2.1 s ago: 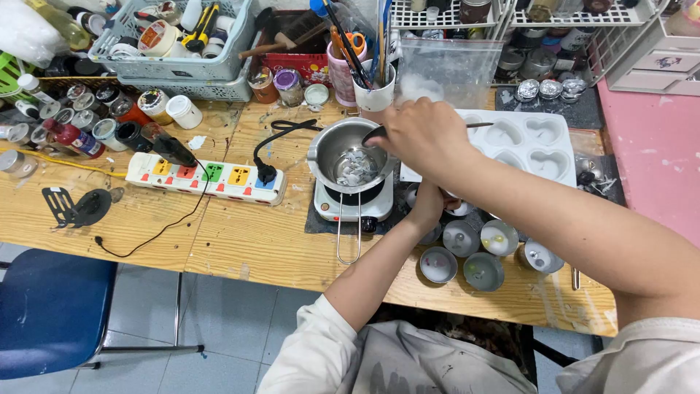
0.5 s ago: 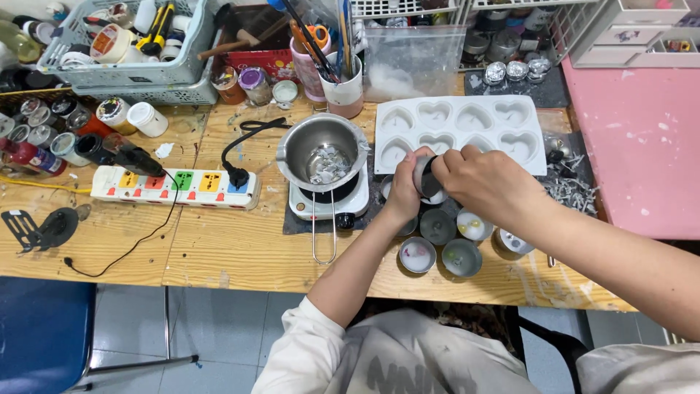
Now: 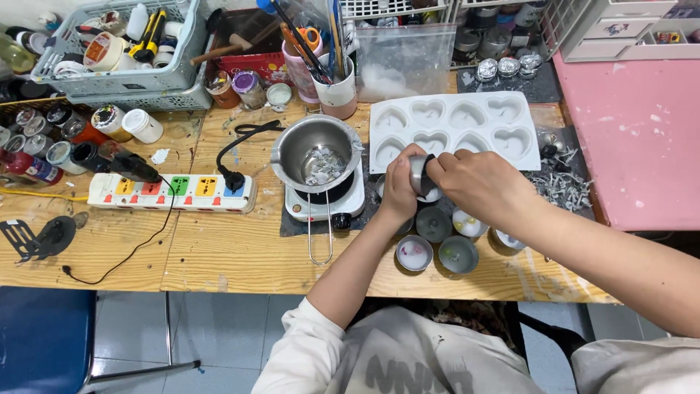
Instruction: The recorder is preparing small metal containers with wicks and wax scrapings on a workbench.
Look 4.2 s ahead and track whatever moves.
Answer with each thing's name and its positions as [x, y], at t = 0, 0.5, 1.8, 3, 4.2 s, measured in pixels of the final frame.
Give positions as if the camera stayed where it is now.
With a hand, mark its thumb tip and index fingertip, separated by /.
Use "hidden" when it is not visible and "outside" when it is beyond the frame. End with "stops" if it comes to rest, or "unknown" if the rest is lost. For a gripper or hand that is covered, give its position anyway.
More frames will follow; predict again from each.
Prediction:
metal spoon: [431, 172] [437, 176] [385, 114] [425, 153] [426, 170]
small round metal tin: [421, 174] [423, 173] [418, 160] [417, 151] [417, 173]
left hand: [403, 157]/[425, 165] [408, 158]/[427, 161] [393, 143]/[425, 164] [394, 147]/[420, 132] [396, 154]/[419, 157]
right hand: [456, 182]/[450, 172] [445, 184]/[440, 182] [352, 121]/[376, 108] [445, 158]/[449, 150] [450, 168]/[451, 165]

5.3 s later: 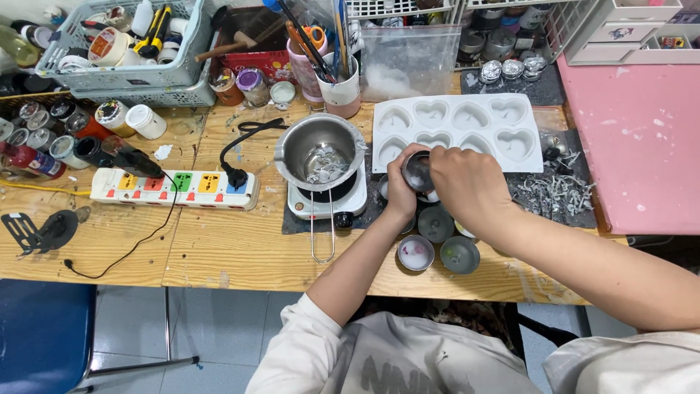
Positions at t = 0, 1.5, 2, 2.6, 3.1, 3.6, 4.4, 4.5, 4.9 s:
metal spoon: [427, 171] [431, 169] [431, 159] [355, 123] [442, 139] [409, 167] [418, 173] [420, 174] [424, 177]
small round metal tin: [419, 171] [420, 166] [410, 164] [417, 165] [413, 157] [405, 168] [407, 168] [410, 169] [419, 174]
left hand: [401, 154]/[428, 155] [404, 152]/[420, 155] [389, 150]/[419, 164] [391, 146]/[421, 157] [387, 154]/[413, 142] [382, 156]/[409, 149] [401, 145]/[421, 160] [406, 146]/[421, 161] [406, 153]/[426, 159]
right hand: [450, 167]/[452, 167] [424, 171]/[435, 181] [404, 146]/[431, 177] [320, 148]/[326, 109] [431, 145]/[457, 140] [432, 162]/[433, 161] [433, 173]/[436, 170] [435, 176]/[438, 173] [445, 184]/[445, 183]

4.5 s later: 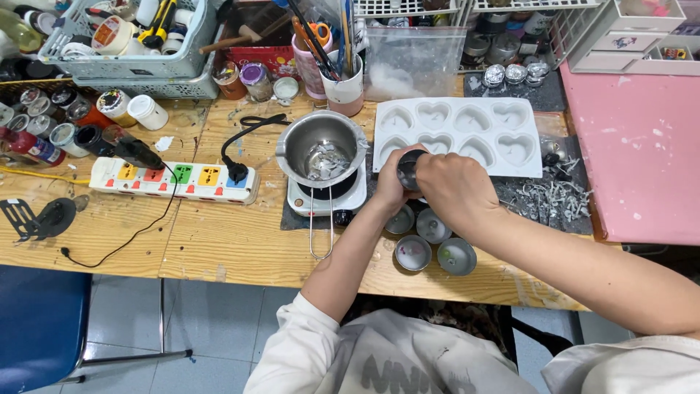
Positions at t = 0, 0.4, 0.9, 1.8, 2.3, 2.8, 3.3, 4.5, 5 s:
metal spoon: [422, 174] [427, 178] [429, 167] [400, 116] [421, 167] hidden hidden [430, 160] [370, 127]
left hand: [409, 147]/[424, 162] [409, 154]/[428, 160] [389, 148]/[409, 153] [392, 152]/[415, 147] [389, 153]/[422, 151] [395, 152]/[423, 161] [415, 154]/[434, 167] [389, 151]/[412, 156] [399, 152]/[415, 160]
right hand: [437, 177]/[440, 174] [448, 186]/[447, 184] [419, 165]/[439, 187] [354, 127]/[393, 111] [436, 166]/[445, 167] [437, 180]/[438, 177] [445, 185]/[449, 185] [405, 151]/[435, 181] [331, 155]/[367, 126]

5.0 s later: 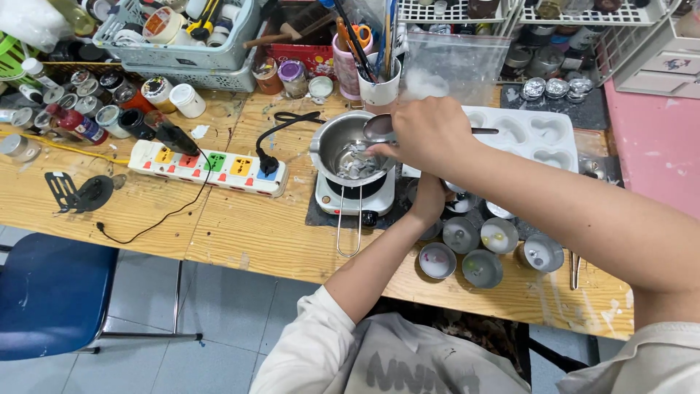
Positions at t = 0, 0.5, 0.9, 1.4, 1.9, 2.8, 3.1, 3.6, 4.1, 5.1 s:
metal spoon: [413, 129] [475, 132] [457, 178] [462, 182] [467, 186] [448, 149] [415, 132] [481, 145] [457, 174] [470, 183]
small round metal tin: [454, 184] [451, 178] [448, 178] [454, 183] [460, 185] [454, 182] [454, 184] [450, 168] [451, 178] [463, 185]
left hand: [435, 157]/[450, 166] [424, 162]/[459, 154] [426, 156]/[460, 162] [445, 154]/[467, 175] [448, 161]/[463, 173] [428, 162]/[441, 169] [441, 160]/[453, 160] [424, 151]/[456, 147] [432, 153]/[463, 168] [454, 163]/[465, 176]
right hand: [372, 154]/[410, 128] [455, 143]/[486, 136] [485, 183]/[487, 182] [486, 195]/[488, 191] [488, 198]/[489, 197] [423, 149]/[444, 169] [370, 159]/[408, 129] [472, 153]/[503, 151] [478, 193]/[483, 183] [489, 198]/[490, 194]

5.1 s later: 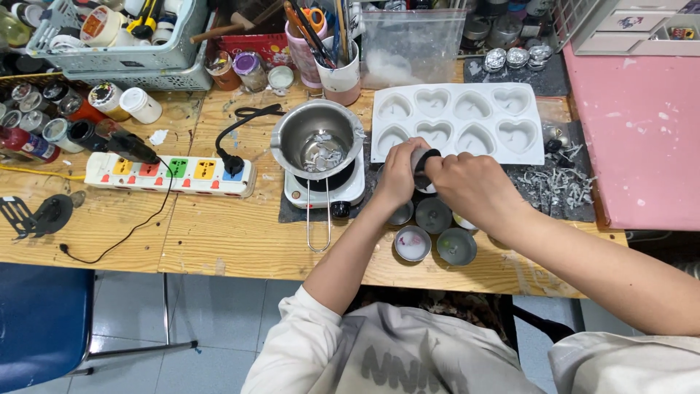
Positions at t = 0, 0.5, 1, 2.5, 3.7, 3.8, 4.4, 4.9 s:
metal spoon: [429, 163] [438, 168] [373, 119] [419, 164] [426, 161] [422, 152] [362, 117] [434, 122]
small round metal tin: [424, 165] [428, 161] [413, 158] [416, 167] [411, 153] [409, 152] [420, 163] [419, 150]
left hand: [413, 144]/[427, 156] [411, 144]/[427, 148] [395, 141]/[410, 136] [401, 142]/[427, 155] [387, 138]/[413, 143] [386, 140]/[408, 143] [407, 144]/[419, 146] [398, 133]/[424, 130]
right hand: [449, 176]/[449, 173] [433, 163]/[439, 175] [355, 124]/[385, 128] [449, 178]/[448, 172] [414, 166]/[429, 188] [406, 154]/[432, 174] [328, 136]/[358, 108] [438, 145]/[452, 122]

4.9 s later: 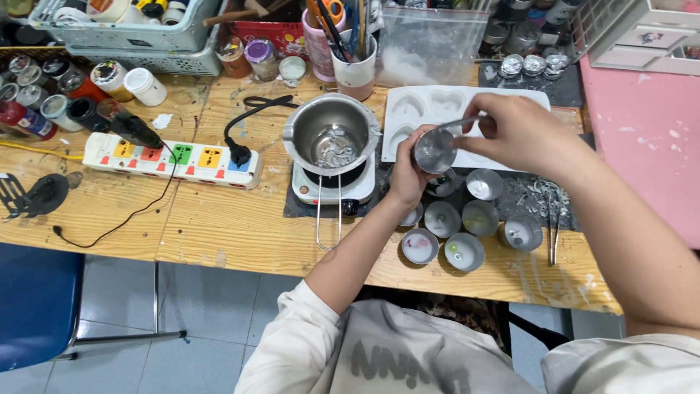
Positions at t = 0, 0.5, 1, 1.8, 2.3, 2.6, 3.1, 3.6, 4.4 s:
metal spoon: [459, 123] [520, 141] [546, 171] [555, 172] [567, 212] [559, 213] [572, 244] [572, 244] hidden
small round metal tin: [434, 151] [485, 157] [523, 186] stops
small round metal tin: [522, 233] [522, 233] [522, 233] [522, 233] [522, 233] [522, 229] [536, 206] [475, 199] [471, 193]
left hand: [412, 133]/[438, 132] [454, 147]/[474, 139] [474, 181]/[476, 171] [473, 192]/[475, 186] [505, 231]/[505, 201] [518, 250]/[514, 209] [540, 236]/[549, 185] [484, 216]/[494, 170] [487, 213]/[478, 170]
right hand: [456, 147]/[471, 124] [509, 159]/[513, 150] [539, 190]/[548, 182] [542, 183]/[552, 171] [551, 212]/[564, 190] [549, 214]/[557, 200] [571, 212]/[579, 205] [478, 198]/[481, 173] [482, 193]/[485, 180]

